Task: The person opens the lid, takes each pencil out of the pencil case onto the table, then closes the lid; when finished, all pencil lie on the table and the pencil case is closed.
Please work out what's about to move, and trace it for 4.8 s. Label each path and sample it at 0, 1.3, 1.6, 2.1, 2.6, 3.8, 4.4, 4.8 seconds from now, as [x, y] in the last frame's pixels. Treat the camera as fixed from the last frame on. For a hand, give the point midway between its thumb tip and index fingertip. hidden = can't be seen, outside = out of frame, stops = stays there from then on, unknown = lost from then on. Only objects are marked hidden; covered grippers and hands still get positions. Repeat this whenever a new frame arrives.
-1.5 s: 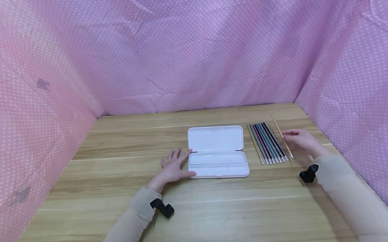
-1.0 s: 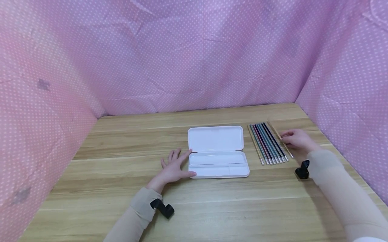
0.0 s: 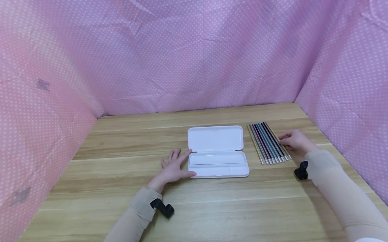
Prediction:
right hand: [280, 142] [267, 137] [257, 139] [243, 143] [228, 154] [217, 168] stops

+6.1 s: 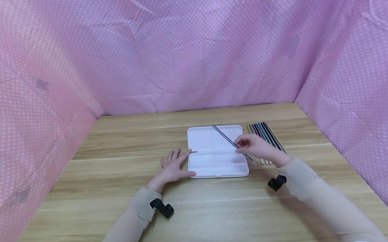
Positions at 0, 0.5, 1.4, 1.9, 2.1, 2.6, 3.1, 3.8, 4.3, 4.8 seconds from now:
black striped pencil: [235, 145] [250, 139] [282, 132] [285, 138] [283, 138] stops
right hand: [235, 150] [250, 144] [281, 132] [284, 140] [283, 140] [282, 139] [282, 140] [284, 137] [264, 131] [236, 129]

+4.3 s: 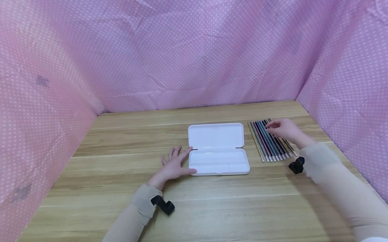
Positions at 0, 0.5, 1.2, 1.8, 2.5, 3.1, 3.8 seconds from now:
white pencil case: [218, 151] [218, 151] [218, 151] [218, 152] [218, 154] [220, 164] [222, 167]
right hand: [266, 129] [237, 127] [220, 128] [222, 128] [225, 135] [225, 160] [221, 167]

